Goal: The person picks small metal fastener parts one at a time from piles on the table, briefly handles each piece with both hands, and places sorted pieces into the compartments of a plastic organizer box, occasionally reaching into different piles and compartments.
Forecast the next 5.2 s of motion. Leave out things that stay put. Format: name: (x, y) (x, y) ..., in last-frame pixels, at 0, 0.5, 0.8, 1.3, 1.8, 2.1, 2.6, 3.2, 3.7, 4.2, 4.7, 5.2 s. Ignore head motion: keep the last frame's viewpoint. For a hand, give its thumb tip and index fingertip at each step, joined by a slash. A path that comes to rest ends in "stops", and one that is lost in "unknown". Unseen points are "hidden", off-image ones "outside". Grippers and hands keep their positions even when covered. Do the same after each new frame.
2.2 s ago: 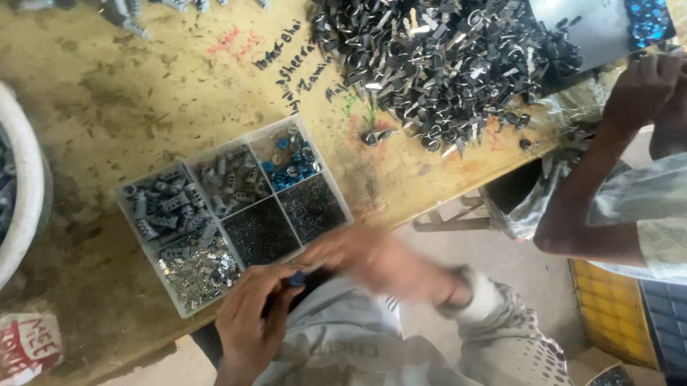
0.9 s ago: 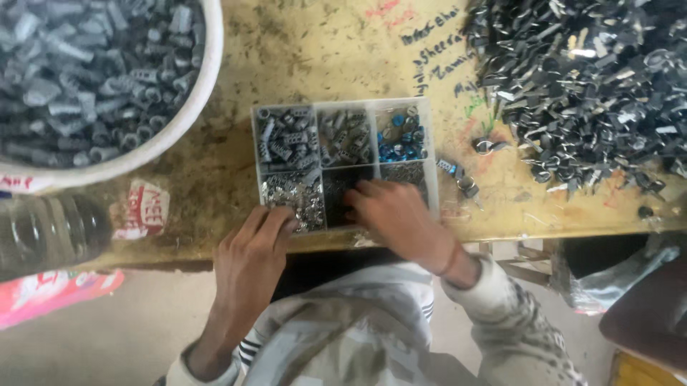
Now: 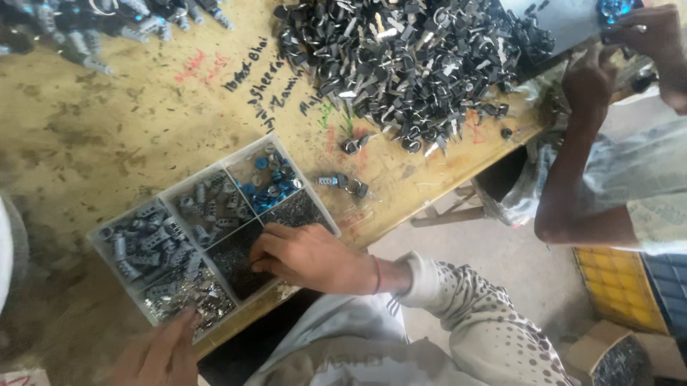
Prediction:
grey slotted lock barrel: hidden hidden hidden hidden hidden hidden hidden hidden hidden (111, 280) (163, 302) (186, 336)
left hand: (186, 331)/(185, 317) (227, 300)/(232, 292) (213, 300)/(223, 291) (220, 302)/(230, 298) (222, 317)/(227, 310) (206, 313)/(207, 302) (214, 309)/(212, 304) (211, 300)/(220, 287) (224, 322)/(231, 312) (192, 360)/(199, 354) (162, 357)/(170, 349) (186, 344)/(189, 348)
right hand: (260, 271)/(259, 258) (245, 309)/(243, 311) (240, 308)/(239, 311) (233, 319)/(231, 315) (244, 330)/(233, 300) (269, 260)/(255, 242) (279, 218)/(270, 212) (240, 293)/(242, 287) (248, 305)/(233, 301) (124, 271)/(122, 254) (181, 292)/(124, 295) (216, 307)/(168, 322)

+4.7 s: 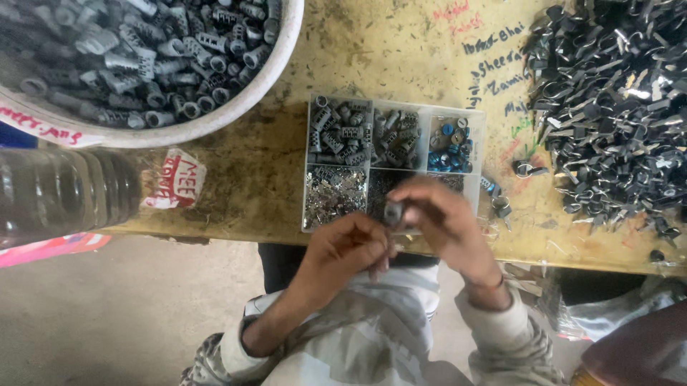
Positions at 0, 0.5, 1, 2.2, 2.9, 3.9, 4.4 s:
grey lock cylinder with blue cap and keys: (496, 195) (496, 195) (496, 195) (496, 195) (515, 208) hidden hidden
grey slotted lock barrel: (394, 212) (403, 246) (404, 250) (416, 255) (424, 248) hidden hidden
left hand: (379, 247)/(383, 245) (388, 248)/(384, 252) (400, 258)/(400, 241) (414, 271)/(424, 248) (425, 256)/(433, 237) (340, 232)/(339, 224) (334, 224)/(327, 216)
right hand: (400, 212)/(384, 192) (423, 240)/(410, 231) (410, 270)/(408, 240) (417, 268)/(423, 247) (517, 221)/(531, 205) (492, 174)/(484, 157) (401, 225)/(398, 213)

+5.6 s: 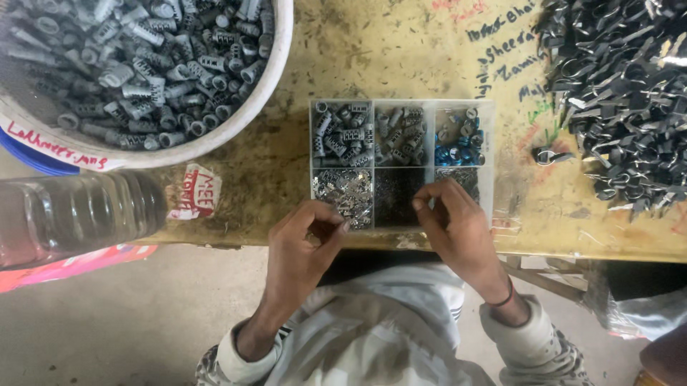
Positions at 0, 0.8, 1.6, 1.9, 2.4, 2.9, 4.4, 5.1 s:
grey slotted lock barrel: hidden hidden hidden hidden hidden hidden (327, 161) (398, 231)
left hand: (343, 226)/(335, 220) (402, 243)/(403, 229) (407, 239)/(408, 236) (403, 226)/(401, 223) (405, 228)/(403, 222) (413, 232)/(417, 230) (392, 284)/(392, 279) (376, 246)/(378, 246)
right hand: (420, 205)/(424, 197) (421, 240)/(424, 232) (445, 223)/(439, 211) (473, 199)/(470, 174) (466, 201)/(465, 191) (431, 240)/(433, 237) (361, 174)/(320, 168) (408, 242)/(402, 222)

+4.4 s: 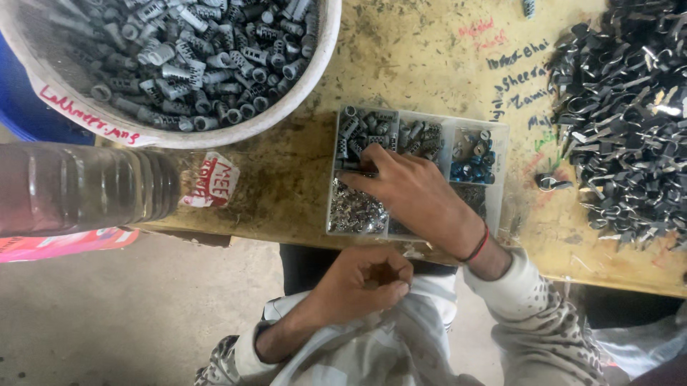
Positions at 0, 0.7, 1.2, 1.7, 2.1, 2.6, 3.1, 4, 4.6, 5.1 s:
grey slotted lock barrel: (352, 166) (412, 240) (412, 255) (415, 245) (420, 271) (415, 241) (417, 234) (422, 237) stops
left hand: (404, 290)/(405, 285) (395, 251)/(396, 251) (402, 262)/(396, 263) (409, 266)/(405, 255) (410, 284)/(415, 274) (407, 247)/(406, 244) (408, 238)/(411, 231) (410, 240)/(417, 235) stops
right hand: (384, 182)/(346, 171) (420, 252)/(418, 232) (423, 255)/(412, 242) (424, 266)/(422, 241) (471, 161)/(473, 152) (503, 199)/(501, 199) outside (455, 160)/(454, 140) (452, 157)/(457, 141) (495, 156)/(487, 138)

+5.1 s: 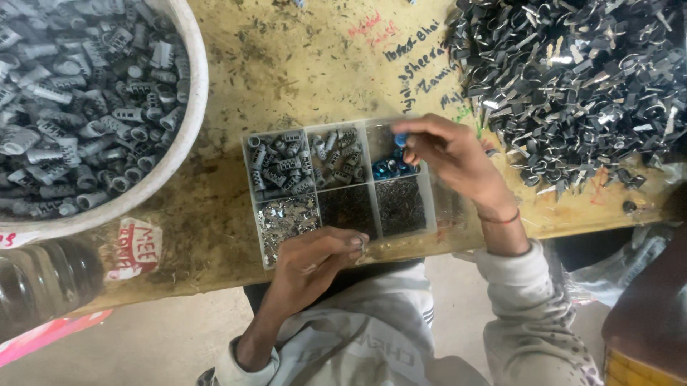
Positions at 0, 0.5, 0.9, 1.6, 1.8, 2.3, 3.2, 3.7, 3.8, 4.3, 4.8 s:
grey slotted lock barrel: (361, 246) (378, 250) (377, 250) (374, 264) (375, 266) (374, 272) (385, 262) (375, 287) (367, 281) (349, 247) (362, 257)
blue metal cap: (400, 139) (390, 251) (380, 248) (377, 266) (378, 268) (377, 274) (389, 266) (375, 289) (368, 283) (351, 246) (364, 256)
black-headed keys on a ring: (480, 157) (480, 157) (480, 157) (480, 157) (480, 157) (480, 157) (480, 157) (480, 157) (480, 157) (489, 161) (470, 200)
left hand: (352, 251)/(355, 244) (356, 267)/(372, 253) (368, 279)/(379, 263) (374, 278)/(374, 257) (378, 273)/(377, 253) (381, 277)/(378, 257) (295, 298)/(285, 268) (385, 294)/(387, 271) (375, 284)/(376, 265) (354, 249)/(355, 233) (370, 261)/(368, 242)
right hand: (411, 147)/(397, 132) (404, 246)/(398, 238) (395, 245)/(395, 245) (393, 276)/(391, 227) (410, 262)/(387, 226) (387, 271)/(366, 270) (398, 265)/(380, 258) (387, 283)/(368, 278) (393, 281)/(373, 267) (498, 174)/(520, 150) (485, 201)/(496, 194)

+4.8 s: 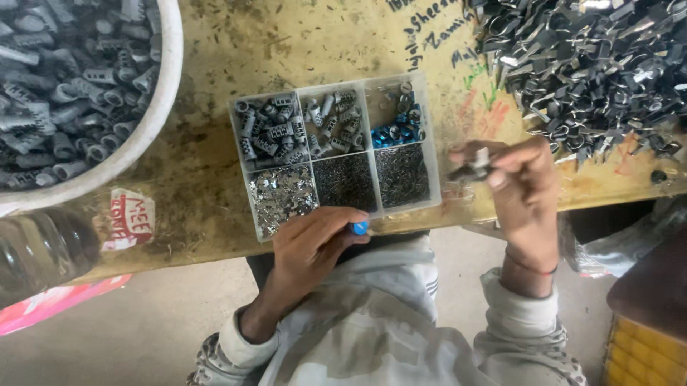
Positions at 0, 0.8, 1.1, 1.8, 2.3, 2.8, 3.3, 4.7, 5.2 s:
grey slotted lock barrel: (357, 228) (362, 244) (395, 204) (460, 125) stops
blue metal cap: (360, 227) (365, 244) (399, 207) (465, 133) stops
black-headed keys on a ring: (472, 168) (402, 237) (431, 205) (480, 149) stops
left hand: (362, 233)/(359, 213) (366, 255)/(364, 228) (362, 265)/(367, 235) (284, 220)/(277, 219) (279, 224)/(276, 214) (312, 221)/(311, 210) (305, 211)/(303, 202) (343, 231)/(347, 216) (343, 236)/(347, 232)
right hand: (488, 169)/(501, 162) (409, 233)/(402, 207) (392, 256)/(370, 220) (355, 205)/(355, 196) (353, 192)/(351, 184) (352, 192)/(352, 182) (342, 204)/(336, 192) (358, 233)/(356, 222) (361, 228)/(360, 217)

